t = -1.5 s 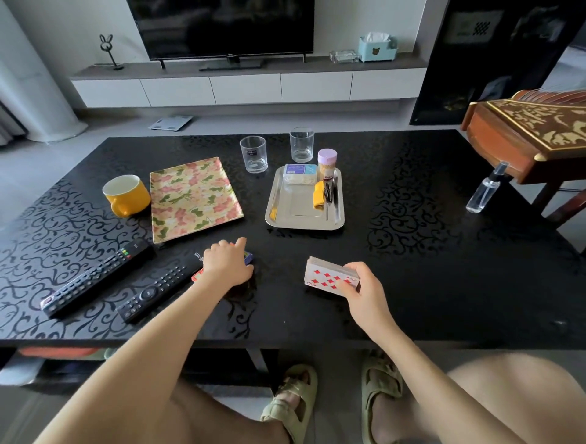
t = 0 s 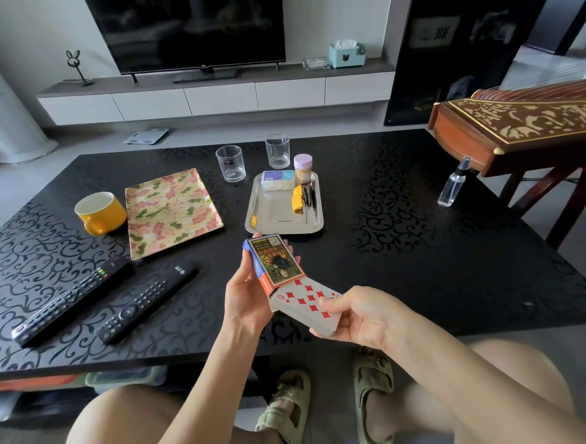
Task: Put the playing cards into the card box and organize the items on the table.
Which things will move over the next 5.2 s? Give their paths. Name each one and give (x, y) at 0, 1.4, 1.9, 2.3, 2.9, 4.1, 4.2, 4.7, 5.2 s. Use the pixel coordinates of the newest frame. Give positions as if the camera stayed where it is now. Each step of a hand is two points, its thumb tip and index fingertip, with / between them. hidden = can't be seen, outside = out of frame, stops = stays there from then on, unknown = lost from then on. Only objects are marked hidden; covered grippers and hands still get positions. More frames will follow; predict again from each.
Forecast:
deck of playing cards: (307, 305) (308, 282) hidden hidden hidden hidden hidden hidden hidden
colorful card box: (273, 262) (291, 274) (310, 280) (340, 315) (333, 313) (331, 290) (331, 292) (319, 288) (319, 284)
left hand: (250, 249)/(273, 239) (269, 266)/(291, 250) (289, 286)/(294, 283) (337, 270)/(352, 292) (325, 274)/(335, 278) (351, 302)/(332, 254) (350, 309)/(331, 257) (339, 306)/(321, 253) (339, 303)/(318, 253)
right hand: (313, 309)/(312, 305) (306, 282)/(327, 280) (328, 270)/(325, 279) (332, 291)/(328, 294) (333, 282)/(325, 279) (342, 265)/(331, 260) (339, 266)/(330, 260) (328, 261)/(323, 252) (329, 259)/(324, 254)

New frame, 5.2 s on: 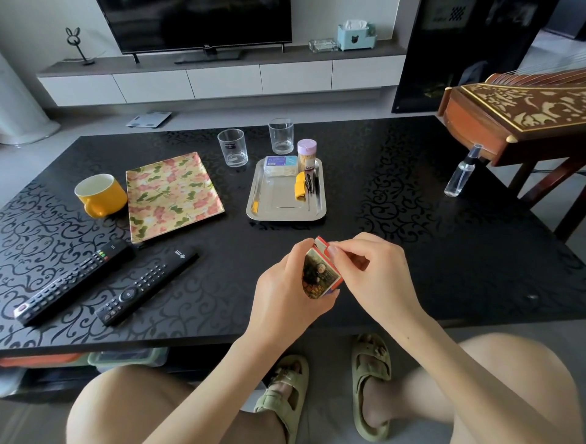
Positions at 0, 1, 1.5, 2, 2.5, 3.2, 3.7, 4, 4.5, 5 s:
colorful card box: (320, 272) (315, 235) (301, 210) (275, 171) (278, 155) stops
left hand: (340, 291)/(319, 240) (334, 235)/(310, 209) (243, 203)/(239, 213) (255, 191)/(252, 200) (257, 163)/(263, 154) (249, 183)/(259, 179) (194, 226)/(208, 215) (188, 240)/(209, 224) (121, 194)/(104, 184) (123, 196)/(88, 199)
right hand: (330, 246)/(326, 242) (324, 216)/(322, 219) (316, 213)/(313, 217) (289, 168)/(292, 168) (294, 155)/(293, 157) (301, 174)/(295, 173) (239, 212)/(238, 211) (224, 219)/(223, 218) (213, 171)/(213, 160) (220, 154)/(250, 141)

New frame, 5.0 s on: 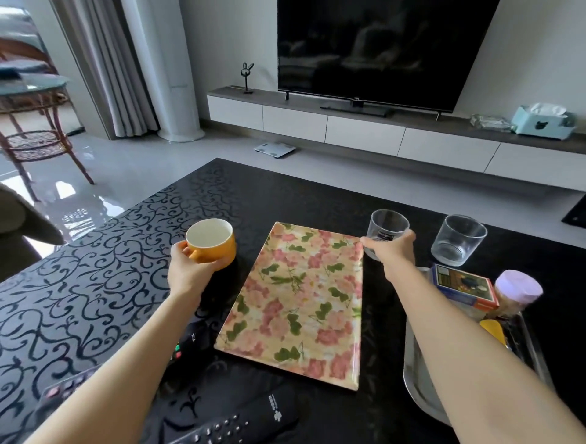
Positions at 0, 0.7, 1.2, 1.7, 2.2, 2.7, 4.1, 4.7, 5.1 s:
yellow mug: (211, 244) (268, 231) (295, 237) stops
clear drinking glass: (385, 233) (346, 242) (347, 232) (340, 238) (340, 239) (343, 233) stops
clear drinking glass: (457, 241) (457, 241) (457, 241) (457, 241) (457, 241) hidden (335, 257) (337, 268) (337, 268)
long black remote with colored buttons: (169, 355) (169, 355) (169, 355) (169, 355) (169, 355) (169, 355) (169, 355) (169, 355) (98, 414)
short black remote: (229, 427) (229, 427) (229, 427) (229, 427) (229, 427) (229, 427) (229, 427) (229, 427) (211, 438)
left hand: (232, 257)/(194, 244) (266, 214)/(263, 241) (287, 221)/(313, 253) (279, 229)/(313, 249) (296, 234)/(279, 210) (297, 231)/(280, 211) (351, 268)/(325, 234) (257, 306)/(249, 286) (168, 384)/(159, 328)
right hand: (362, 237)/(406, 231) (352, 243)/(337, 221) (350, 246)/(323, 227) (353, 248)/(328, 224) (346, 242)/(346, 215) (424, 220)/(449, 198) (365, 295)/(364, 297) (291, 397)/(289, 353) outside/(257, 399)

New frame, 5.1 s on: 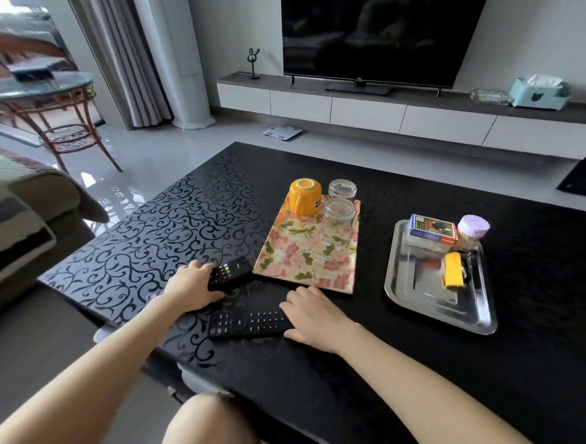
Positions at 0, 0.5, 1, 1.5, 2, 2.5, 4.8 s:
long black remote with colored buttons: (201, 284) (253, 248) (298, 248) (303, 253) (288, 253) stops
short black remote: (256, 323) (303, 265) (299, 273) (297, 273) (285, 273) stops
clear spray bottle: hidden hidden hidden hidden outside outside (400, 230)
left hand: (225, 294)/(213, 262) (265, 258)/(259, 230) (308, 259)/(308, 245) (309, 264)/(313, 246) (450, 281)/(456, 275) (471, 263)/(477, 263) (400, 223)/(400, 231)
right hand: (283, 326)/(285, 299) (323, 280)/(331, 259) (325, 276)/(322, 261) (338, 277)/(331, 267) (566, 335)/(562, 317) outside (482, 292)/(497, 285)

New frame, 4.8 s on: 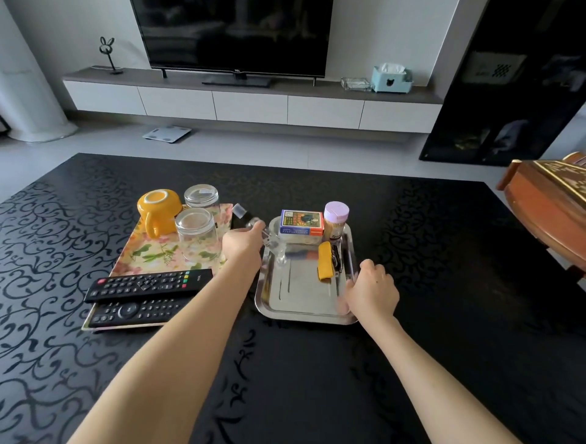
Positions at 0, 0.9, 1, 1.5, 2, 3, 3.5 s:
floral tray: (165, 258) (165, 258) (165, 258) (171, 260) (170, 259) (162, 270) (159, 273)
clear spray bottle: (262, 233) (311, 235) (311, 236) (298, 234) stops
steel tray: (307, 271) (307, 271) (307, 271) (300, 265) (288, 268) (268, 289) (261, 296)
left hand: (263, 224)/(263, 234) (319, 234)/(305, 221) (315, 238)/(303, 220) (212, 337)/(207, 327) (160, 360)/(178, 344) (138, 371)/(157, 361) (126, 384)/(148, 368)
right hand: (351, 278)/(363, 267) (350, 283)/(356, 275) (351, 284)/(356, 276) (343, 284)/(346, 282) (331, 285)/(334, 283) (315, 306)/(319, 304) (309, 316)/(314, 311)

